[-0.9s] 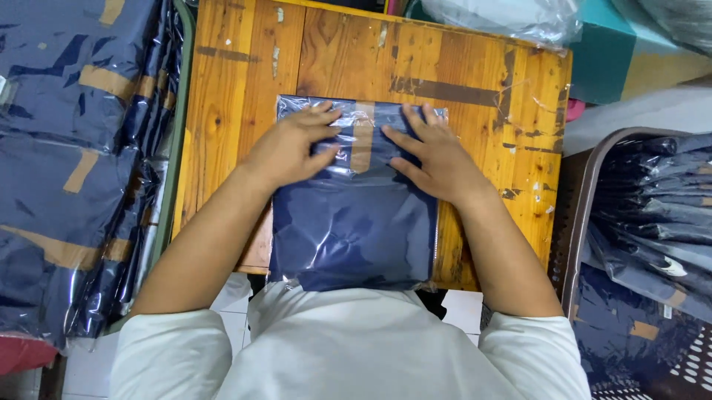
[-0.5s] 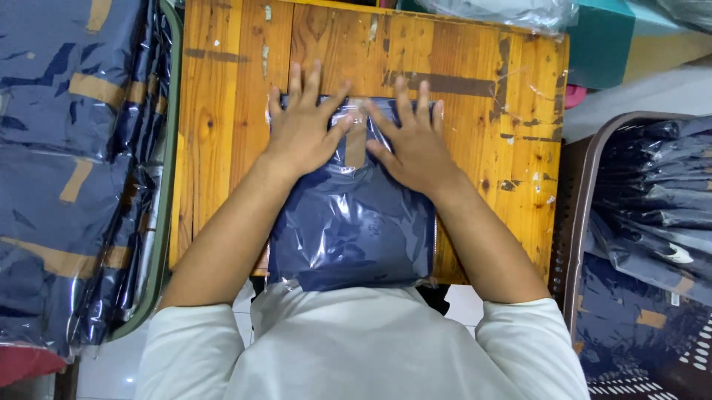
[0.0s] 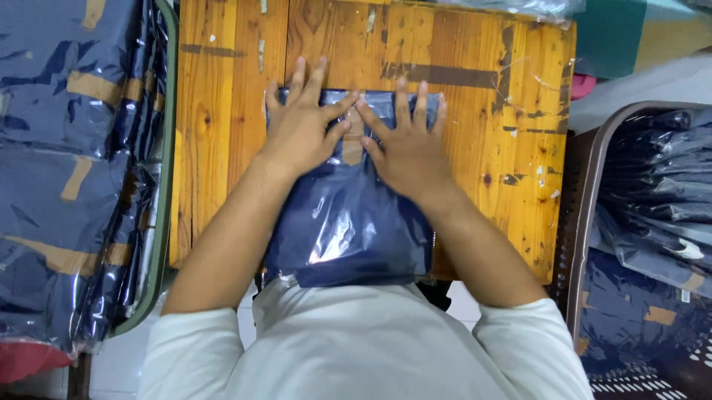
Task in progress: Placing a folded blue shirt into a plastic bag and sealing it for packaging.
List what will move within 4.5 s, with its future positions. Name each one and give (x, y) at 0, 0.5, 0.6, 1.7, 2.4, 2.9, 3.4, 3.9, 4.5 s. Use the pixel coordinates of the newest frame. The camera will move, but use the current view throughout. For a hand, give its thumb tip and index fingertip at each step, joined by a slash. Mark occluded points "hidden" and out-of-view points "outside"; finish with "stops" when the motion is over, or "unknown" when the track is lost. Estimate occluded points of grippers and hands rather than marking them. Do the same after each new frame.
folded blue shirt in a clear plastic bag: (349, 189) (349, 189) (349, 189) (349, 189) (349, 189) (350, 186) (381, 120) (392, 207) (377, 145)
left hand: (349, 121)/(356, 91) (364, 126)/(358, 98) (363, 127)/(357, 100) (397, 114)/(391, 68) (398, 122)/(403, 89) (355, 106)/(364, 105) (389, 139)/(401, 128) (388, 257)/(392, 259) (325, 201)/(332, 171)
right hand: (359, 138)/(357, 98) (356, 141)/(366, 96) (354, 141)/(366, 97) (311, 255)/(324, 190) (311, 249)/(323, 192) (319, 277)/(317, 263) (332, 169)/(325, 115) (420, 158)/(422, 125) (491, 158)/(464, 151)

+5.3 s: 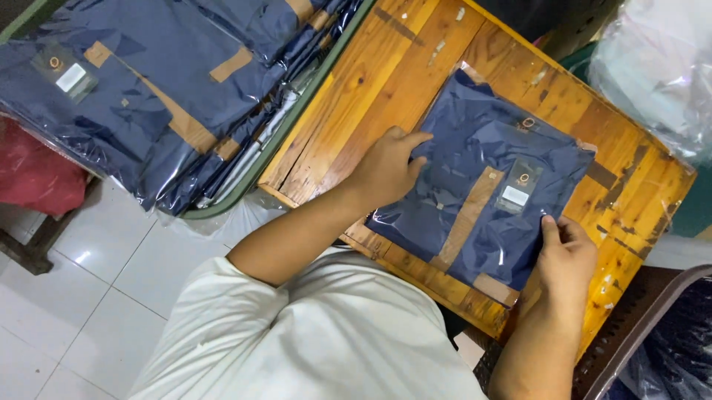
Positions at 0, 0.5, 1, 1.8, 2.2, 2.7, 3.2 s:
folded blue shirt in a clear plastic bag: (478, 187) (454, 164) (169, 62) (151, 98) stops
left hand: (424, 159)/(432, 136) (381, 164)/(395, 145) (78, 117)/(33, 84) outside (91, 14)/outside (99, 17)/outside (102, 6)/outside
right hand: (548, 219)/(545, 221) (526, 183)/(527, 179) outside (101, 42)/outside (112, 50)/outside (114, 44)/(107, 6) (246, 102)/(231, 69)

